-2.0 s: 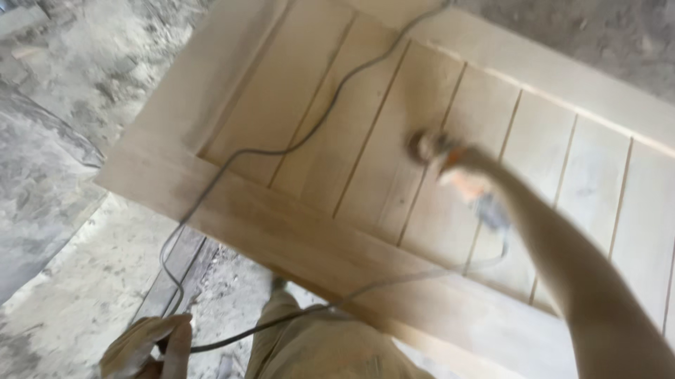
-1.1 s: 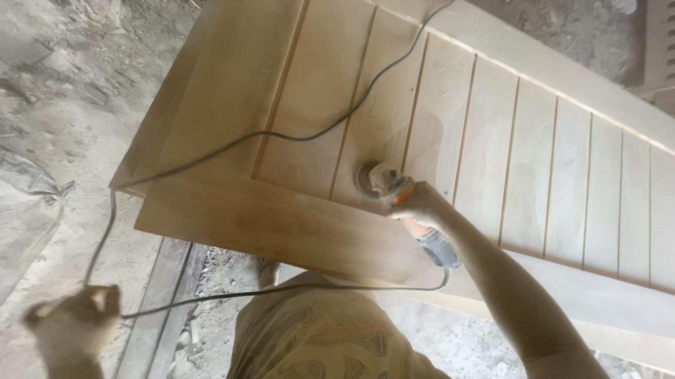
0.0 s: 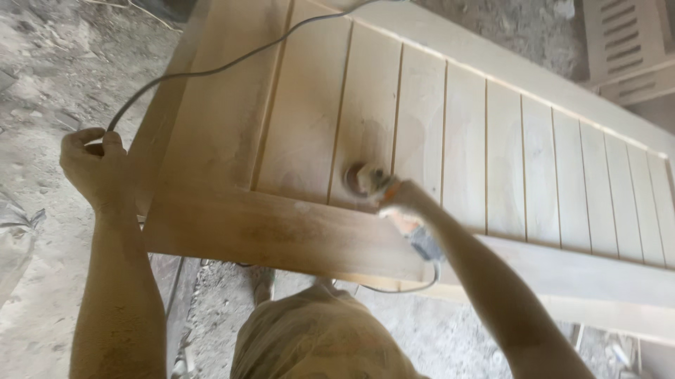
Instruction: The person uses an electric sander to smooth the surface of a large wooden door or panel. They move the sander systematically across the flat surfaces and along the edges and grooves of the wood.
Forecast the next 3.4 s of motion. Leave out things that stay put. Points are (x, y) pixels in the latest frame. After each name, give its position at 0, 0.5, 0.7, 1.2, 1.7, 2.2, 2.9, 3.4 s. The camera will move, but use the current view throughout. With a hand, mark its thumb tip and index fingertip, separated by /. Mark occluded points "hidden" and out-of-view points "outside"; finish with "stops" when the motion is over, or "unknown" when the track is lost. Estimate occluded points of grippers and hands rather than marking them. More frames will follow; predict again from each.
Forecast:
orange and black electric sander: (397, 208) (386, 145) (386, 140) (366, 197) (373, 133) (363, 187) (319, 194) (331, 187)
black power cord: (112, 126) (164, 138) stops
left hand: (113, 137)/(105, 132) (156, 147)/(150, 142) (154, 149)/(149, 144) (158, 145)/(156, 144) (158, 146)/(156, 149) stops
right hand: (378, 213)/(388, 205) (369, 144)/(373, 136) (368, 141)/(369, 135) (349, 207)/(350, 190) (358, 134)/(360, 126) (348, 192)/(354, 184) (301, 203)/(305, 188) (311, 195)/(316, 185)

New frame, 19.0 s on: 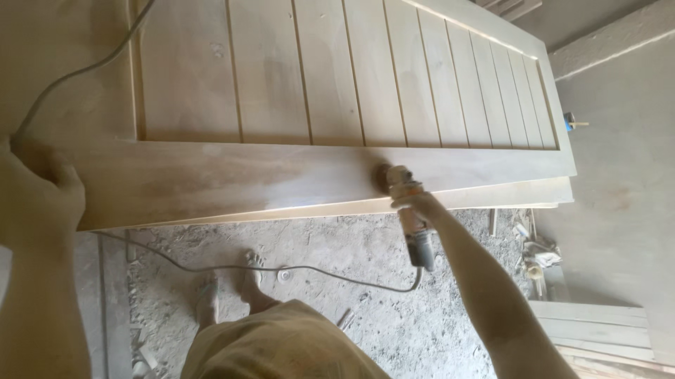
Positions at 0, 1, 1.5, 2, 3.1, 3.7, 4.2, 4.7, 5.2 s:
orange and black electric sander: (409, 214) (341, 193) (433, 187) (478, 185) (266, 217) (213, 201) (338, 188) (352, 191) (86, 213)
black power cord: (18, 135) (21, 139) (14, 109) hidden outside outside outside outside outside
left hand: (56, 164)/(12, 148) (48, 170)/(10, 154) (39, 167)/(2, 161) unknown
right hand: (394, 206)/(397, 196) (320, 196)/(324, 187) (418, 178)/(420, 174) (466, 174)/(470, 170) (242, 212)/(256, 205) (178, 205)/(202, 194) (317, 180)/(330, 179) (337, 174)/(343, 175) (40, 215)/(77, 214)

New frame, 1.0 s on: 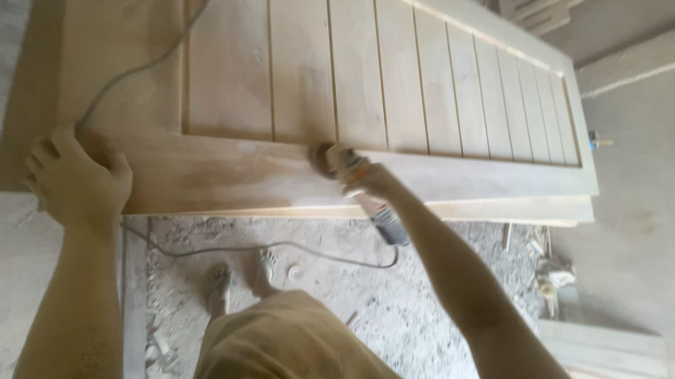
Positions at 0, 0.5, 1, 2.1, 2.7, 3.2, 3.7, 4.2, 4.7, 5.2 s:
orange and black electric sander: (365, 194) (455, 193) (500, 195) (294, 213) (245, 194) (363, 189) (377, 193) (135, 197) (111, 168) (251, 191)
black power cord: (80, 126) (73, 98) hidden outside outside (42, 60) (47, 48) outside outside outside
right hand: (345, 196)/(349, 187) (441, 184)/(443, 180) (489, 183)/(492, 178) (272, 206)/(284, 200) (214, 195)/(235, 187) (343, 180)/(355, 180) (363, 175)/(368, 176) (97, 197)/(126, 198) (72, 163)/(108, 171) (230, 176)/(254, 187)

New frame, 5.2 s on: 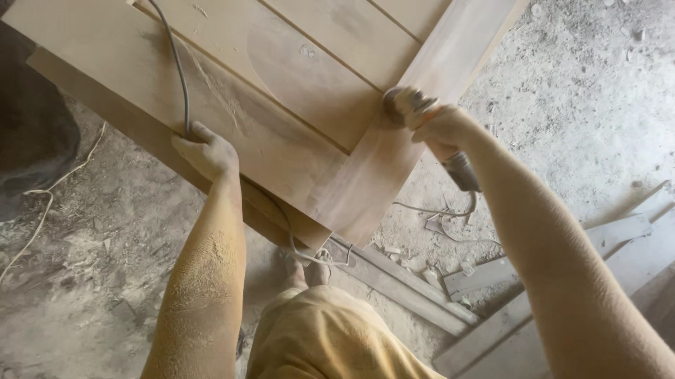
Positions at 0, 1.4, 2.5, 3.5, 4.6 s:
orange and black electric sander: (435, 135) (346, 222) (423, 153) (404, 174) (414, 222)
right hand: (417, 141)/(428, 130) (334, 238)/(342, 220) (405, 158)/(411, 148) (394, 187)/(398, 175) (402, 237)/(409, 221)

